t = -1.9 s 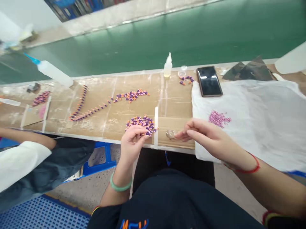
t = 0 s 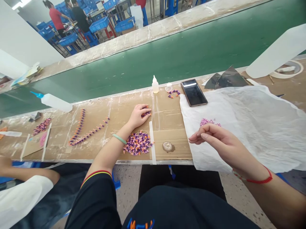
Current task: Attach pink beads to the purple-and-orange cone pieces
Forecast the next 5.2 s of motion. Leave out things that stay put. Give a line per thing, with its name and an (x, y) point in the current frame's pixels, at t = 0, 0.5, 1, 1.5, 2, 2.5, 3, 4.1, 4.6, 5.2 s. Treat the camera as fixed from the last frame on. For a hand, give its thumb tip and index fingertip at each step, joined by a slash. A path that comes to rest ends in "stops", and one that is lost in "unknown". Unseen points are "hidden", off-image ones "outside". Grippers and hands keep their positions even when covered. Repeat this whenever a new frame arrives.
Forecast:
purple-and-orange cone piece: hidden hidden hidden (136, 126) (151, 155) (160, 157) (191, 162) (185, 165) (160, 159) (169, 157)
left hand: (150, 114)/(151, 111) (137, 123)/(136, 124) (140, 121)/(141, 122) (136, 125)/(134, 124) (152, 154)/(148, 155) (163, 158)/(157, 157) (191, 164)/(189, 169) (186, 165)/(182, 169) (162, 157)/(159, 160) (169, 158)/(167, 161)
right hand: (197, 132)/(194, 139) (218, 136)/(215, 141) (226, 137)/(224, 141) (232, 137)/(231, 140) (210, 138)/(210, 140) (209, 138)/(208, 141) (198, 159)/(201, 168) (191, 165)/(195, 173) (177, 151)/(181, 153) (173, 156)/(176, 160)

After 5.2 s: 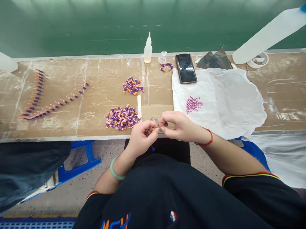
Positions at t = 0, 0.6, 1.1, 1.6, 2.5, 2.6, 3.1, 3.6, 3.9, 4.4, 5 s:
purple-and-orange cone piece: (159, 129) (145, 127) (145, 131) (152, 131) (161, 136) (161, 136) (160, 135) (158, 134) hidden hidden hidden
thin glue applicator stick: (161, 118) (160, 118) (159, 122) (157, 129) hidden hidden hidden (167, 134) hidden hidden hidden
left hand: (159, 130)/(156, 133) (148, 126)/(145, 127) (148, 130)/(143, 131) (153, 134)/(148, 134) (164, 140)/(154, 139) (164, 140)/(154, 139) (163, 140)/(154, 138) (164, 137)/(157, 135) (136, 123)/(134, 123) (125, 92)/(122, 93) (128, 91)/(125, 91)
right hand: (163, 128)/(165, 131) (162, 121)/(165, 123) (158, 118)/(162, 121) (160, 130)/(165, 131) (167, 137)/(170, 142) (167, 137)/(169, 142) (166, 136)/(169, 141) (174, 132)/(172, 134) (189, 115)/(188, 117) (195, 112)/(193, 113) (207, 109)/(203, 109)

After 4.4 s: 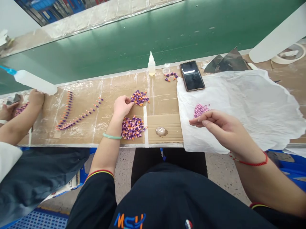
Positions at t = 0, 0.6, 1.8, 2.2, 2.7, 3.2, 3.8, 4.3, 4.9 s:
purple-and-orange cone piece: hidden (133, 101) (168, 144) (174, 146) (193, 142) (195, 143) (192, 145) (192, 149) (188, 146)
left hand: (133, 103)/(131, 104) (134, 104)/(131, 104) (169, 144)/(167, 145) (178, 144)/(171, 150) (198, 141)/(191, 143) (203, 143)/(190, 144) (194, 144)/(188, 150) (191, 147)/(187, 152) (185, 146)/(183, 151)
right hand: (200, 122)/(198, 124) (216, 119)/(212, 119) (199, 122)/(198, 125) (197, 122)/(196, 125) (196, 139)/(197, 144) (197, 141)/(197, 147) (198, 144)/(198, 149) (195, 147)/(197, 152) (192, 145)/(193, 150)

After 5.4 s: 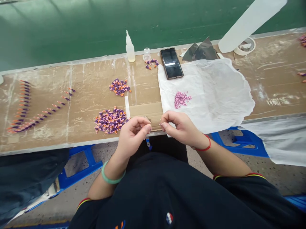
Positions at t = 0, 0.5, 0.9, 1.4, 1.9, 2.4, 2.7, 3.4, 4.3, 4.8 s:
purple-and-orange cone piece: (150, 128) (140, 134) (138, 132) (140, 132) (143, 133) (142, 132) (144, 131) hidden hidden hidden
left hand: (152, 125)/(150, 128) (143, 134)/(139, 134) (141, 133)/(138, 133) (143, 136)/(139, 134) (146, 138)/(141, 136) (146, 136)/(141, 134) (147, 135)/(143, 132) (109, 97)/(114, 95) (119, 95)/(122, 96) (115, 95)/(116, 95)
right hand: (163, 124)/(165, 128) (147, 118)/(150, 119) (146, 117)/(150, 119) (143, 131)/(149, 133) (147, 133)/(151, 136) (148, 133)/(152, 135) (149, 130)/(151, 133) (170, 109)/(173, 113) (176, 111)/(179, 113) (195, 105)/(197, 109)

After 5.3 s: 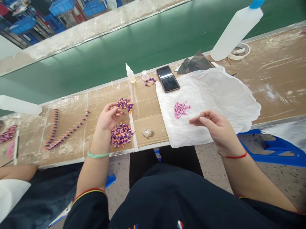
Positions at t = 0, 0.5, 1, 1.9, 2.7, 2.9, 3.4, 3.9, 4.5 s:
purple-and-orange cone piece: (118, 107) (141, 120) (161, 134) (159, 150) (167, 139) (171, 133) (168, 139) (151, 143) (153, 143)
left hand: (118, 108)/(117, 107) (141, 120)/(137, 115) (165, 137)/(160, 133) (160, 147)/(156, 151) (168, 140)/(167, 144) (171, 136)/(171, 139) (168, 142)/(169, 144) (153, 143)/(151, 147) (151, 144)/(151, 148)
right hand: (197, 117)/(197, 119) (195, 119)/(195, 120) (191, 121)/(192, 122) (188, 117)/(188, 117) (184, 120)/(184, 124) (177, 130)/(177, 136) (171, 138)/(169, 145) (156, 140)/(156, 143) (157, 142)/(158, 147)

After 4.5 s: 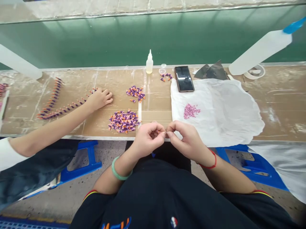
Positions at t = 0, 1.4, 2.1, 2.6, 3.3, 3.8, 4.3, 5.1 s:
purple-and-orange cone piece: (165, 133) (145, 131) (152, 134) (155, 134) (152, 132) (155, 132) (156, 132) (143, 122)
thin glue applicator stick: hidden (155, 123) (156, 134) hidden hidden hidden hidden hidden
left hand: (164, 134)/(161, 137) (148, 131)/(145, 132) (154, 138)/(150, 136) (158, 139)/(153, 137) (156, 135)/(150, 134) (159, 136)/(153, 134) (158, 135)/(153, 135) (144, 123)/(142, 122)
right hand: (170, 132)/(171, 138) (157, 121)/(160, 124) (156, 132)/(160, 137) (160, 134)/(161, 138) (157, 131)/(160, 136) (160, 132)/(162, 137) (159, 132)/(162, 138) (179, 119)/(180, 124)

